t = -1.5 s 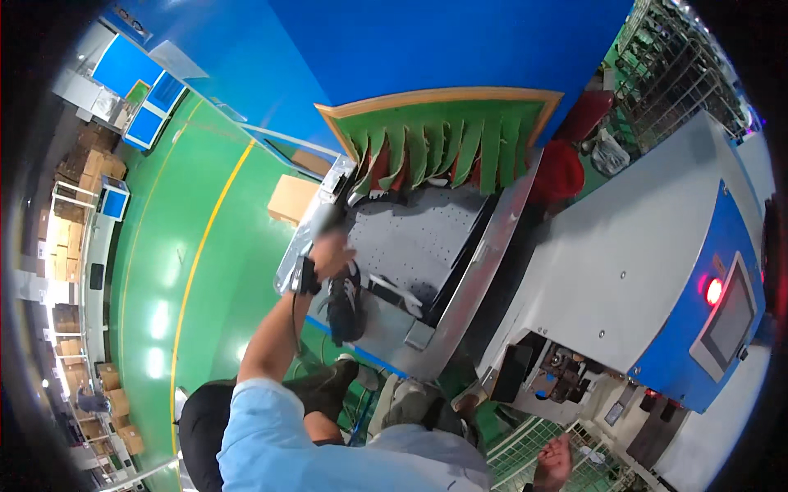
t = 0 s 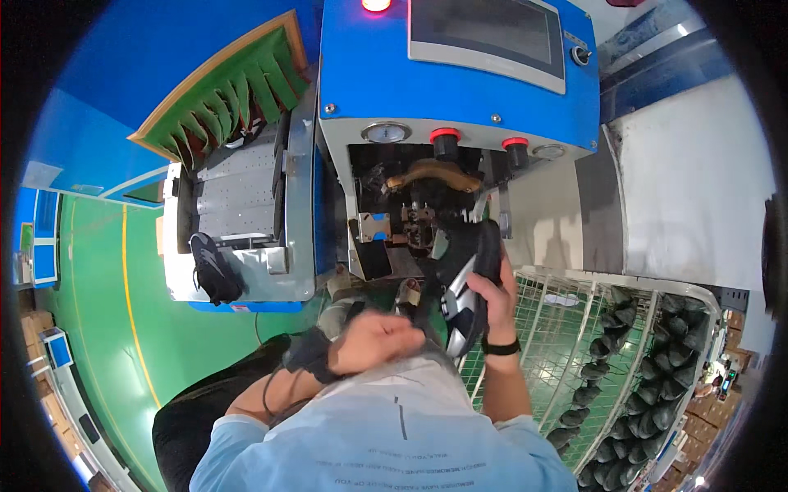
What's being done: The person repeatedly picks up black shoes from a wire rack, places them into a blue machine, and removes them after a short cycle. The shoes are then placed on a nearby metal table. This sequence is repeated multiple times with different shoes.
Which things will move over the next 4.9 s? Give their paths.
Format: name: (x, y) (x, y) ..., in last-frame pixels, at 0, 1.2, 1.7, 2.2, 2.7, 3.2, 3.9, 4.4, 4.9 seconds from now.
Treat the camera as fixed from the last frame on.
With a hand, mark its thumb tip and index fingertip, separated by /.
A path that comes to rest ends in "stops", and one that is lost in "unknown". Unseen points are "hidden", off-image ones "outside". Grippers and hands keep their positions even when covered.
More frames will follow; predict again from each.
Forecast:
black sneaker with white logo: (215, 269) (215, 269) (215, 265) (215, 261) (215, 257) (225, 321) hidden hidden hidden
black sneaker with white logo: (468, 283) (440, 261) (380, 316) (406, 305) (248, 245) (234, 312) hidden hidden hidden
grey-green shoe last: hidden hidden (425, 241) (596, 375) hidden hidden hidden hidden hidden
black sneaker with white logo: hidden hidden hidden hidden (261, 144) (261, 144) (261, 144) (267, 147) (318, 249)
left hand: (419, 336)/(398, 352) (391, 273)/(398, 293) (378, 298)/(385, 301) (398, 294)/(393, 286) (244, 298)/(238, 282) (248, 346)/(241, 348) (270, 462)/(268, 465) (260, 166)/(246, 149) (288, 259)/(300, 241)
right hand: (472, 274)/(485, 236) (423, 280)/(454, 255) (419, 261)/(440, 234) (589, 383)/(591, 366) (569, 337)/(567, 327) (424, 254)/(419, 251) (397, 266)/(397, 257) (437, 306)/(439, 294) (306, 276)/(347, 209)

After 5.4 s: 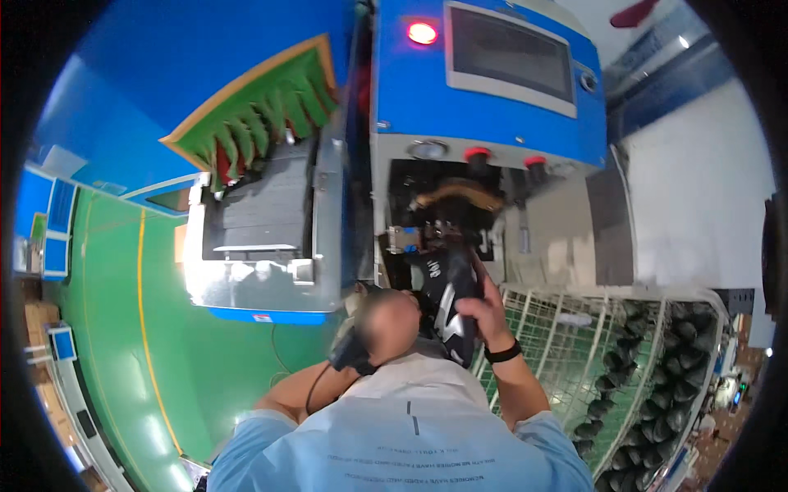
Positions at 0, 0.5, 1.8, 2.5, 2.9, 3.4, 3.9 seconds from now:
black sneaker with white logo: (453, 299) (478, 257) (436, 359) (448, 329) (241, 254) (239, 264) (237, 272)
grey-green shoe last: hidden hidden (461, 261) (601, 412) hidden hidden hidden
black sneaker with white logo: hidden hidden hidden hidden hidden (237, 190) (319, 233)
left hand: (406, 298)/(408, 304) (416, 296)/(414, 307) (424, 318)/(435, 329) (439, 314)/(433, 308) (254, 293)/(247, 287) (234, 202)/(215, 189) (300, 263)/(316, 275)
right hand: (460, 302)/(467, 251) (470, 249)/(489, 205) (460, 299)/(476, 286) (594, 415)/(596, 408) (563, 315)/(559, 312) (457, 298)/(451, 301) (363, 276)/(374, 239)

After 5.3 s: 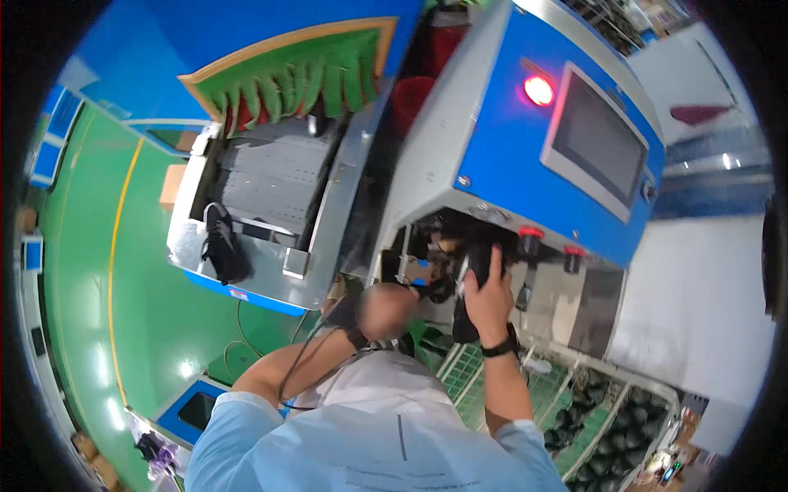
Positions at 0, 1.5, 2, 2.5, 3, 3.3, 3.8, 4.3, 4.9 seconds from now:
black sneaker with white logo: (224, 244) hidden (233, 230) (202, 316) outside hidden hidden hidden hidden
black sneaker with white logo: (474, 289) (398, 341) (282, 246) (219, 317) outside hidden hidden hidden hidden
black sneaker with white logo: hidden hidden hidden (310, 141) (310, 141) (310, 141) (308, 155) (411, 296) (490, 345)
left hand: (415, 294)/(415, 304) (394, 331)/(386, 323) (258, 294)/(251, 278) (226, 353)/(218, 352) outside (269, 266)/(262, 250) (309, 176)/(303, 166) (386, 292)/(384, 276) (412, 328)/(407, 336)
right hand: (471, 272)/(497, 245) (517, 480)/(523, 466) (516, 447)/(515, 444) (453, 313)/(449, 321) (407, 304)/(406, 292) (430, 324)/(433, 312) (402, 357)/(411, 342) (397, 317)/(459, 252) (505, 330)/(510, 303)

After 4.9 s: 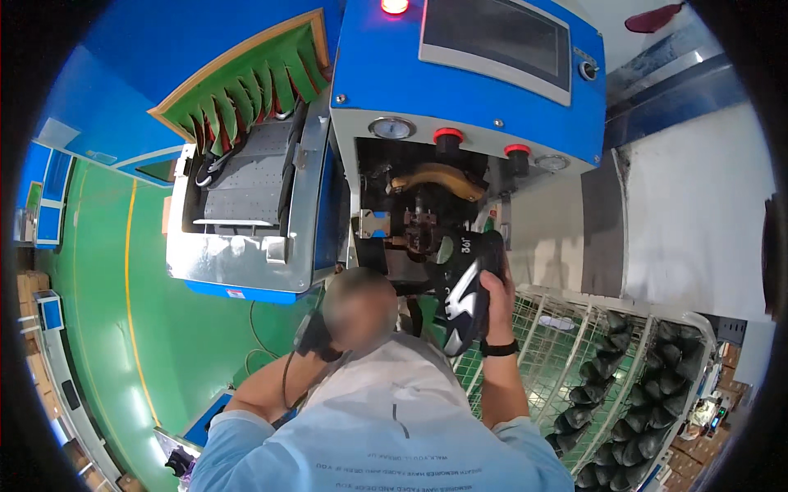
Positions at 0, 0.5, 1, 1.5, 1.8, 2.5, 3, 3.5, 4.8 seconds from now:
black sneaker with white logo: (469, 290) (438, 230) (434, 229) (401, 353) (383, 318) (343, 304) (220, 250) hidden (218, 253)
grey-green shoe last: (445, 250) (443, 250) (442, 250) (441, 250) (452, 285) (547, 449) hidden hidden hidden
black sneaker with white logo: (212, 170) (212, 170) (212, 170) (212, 170) (212, 170) (212, 170) (212, 170) (232, 154) (457, 248)
left hand: (385, 286)/(385, 298) (363, 283)/(361, 287) (386, 276)/(381, 276) (393, 308)/(401, 320) (374, 283)/(381, 291) (302, 291)/(308, 280) (226, 274)/(213, 283) (235, 167)/(226, 162) (387, 283)/(383, 285)
right hand: (483, 271)/(487, 243) (426, 215)/(460, 183) (417, 230)/(462, 196) (438, 292)/(454, 283) (453, 317)/(468, 296) (529, 462)/(529, 462) (530, 333)/(531, 321) (399, 296)/(403, 289) (453, 256)/(474, 211)

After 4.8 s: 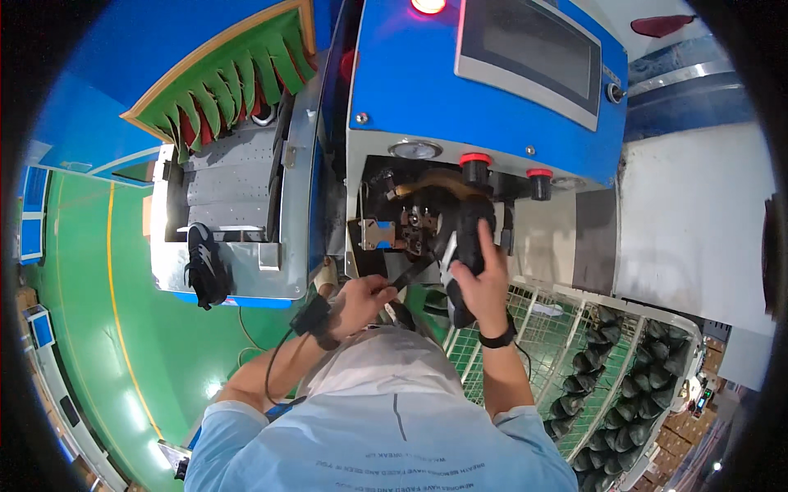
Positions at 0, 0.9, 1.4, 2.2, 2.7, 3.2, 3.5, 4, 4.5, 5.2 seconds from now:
black sneaker with white logo: (206, 266) (206, 266) (206, 266) (199, 267) (196, 267) (220, 436) outside hidden hidden hidden
black sneaker with white logo: (465, 258) (446, 260) (417, 356) (432, 355) (209, 265) (222, 435) outside hidden hidden hidden
grey-green shoe last: hidden hidden (438, 247) (527, 457) hidden hidden hidden hidden hidden hidden
black sneaker with white logo: (262, 114) (262, 114) (262, 114) (262, 114) (262, 114) (262, 114) (262, 114) (262, 114) (284, 143) (335, 209)
left hand: (392, 292)/(387, 292) (405, 280)/(398, 286) (386, 319)/(390, 313) (350, 313)/(349, 300) (230, 294)/(219, 293) (255, 439)/(250, 442) outside (250, 167)/(242, 157) (262, 131)/(253, 112) (332, 253)/(342, 223)
right hand: (459, 266)/(483, 221) (438, 278)/(469, 254) (414, 290)/(424, 262) (515, 469)/(514, 467) (535, 345)/(531, 354) (411, 285)/(409, 278) (396, 266)/(397, 249) (381, 118)/(421, 59) (334, 137)/(372, 76) (366, 307)/(426, 228)

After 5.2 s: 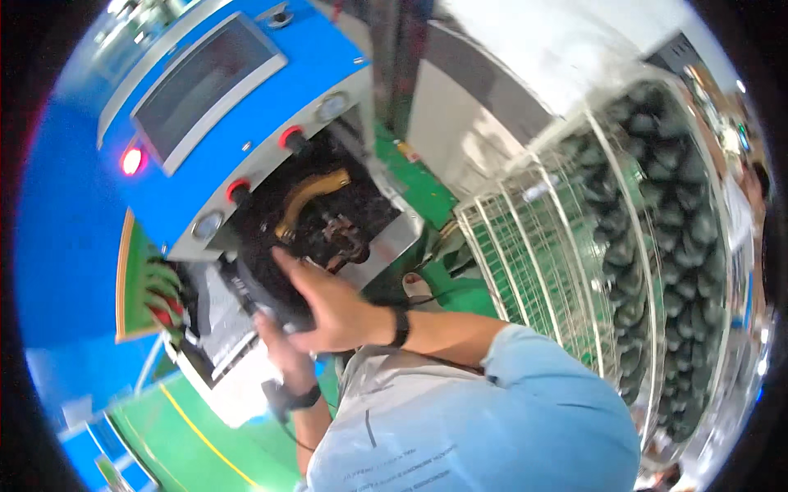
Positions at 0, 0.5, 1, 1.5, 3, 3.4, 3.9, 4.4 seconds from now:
black sneaker with white logo: (265, 280) (414, 294) (372, 228) (363, 218) (396, 303) (380, 296) (242, 367) hidden
left hand: (260, 315)/(262, 288) (405, 337)/(393, 339) (351, 314)/(353, 317) (330, 313)/(334, 318) (400, 295)/(387, 297) (374, 307)/(365, 297) (247, 384)/(245, 383) (203, 332)/(194, 336)
right hand: (294, 334)/(283, 249) (410, 300)/(390, 254) (356, 242)/(334, 197) (344, 228)/(326, 182) (619, 381)/(615, 372) (621, 374)/(619, 376) (499, 245)/(493, 240) (403, 299)/(404, 295)

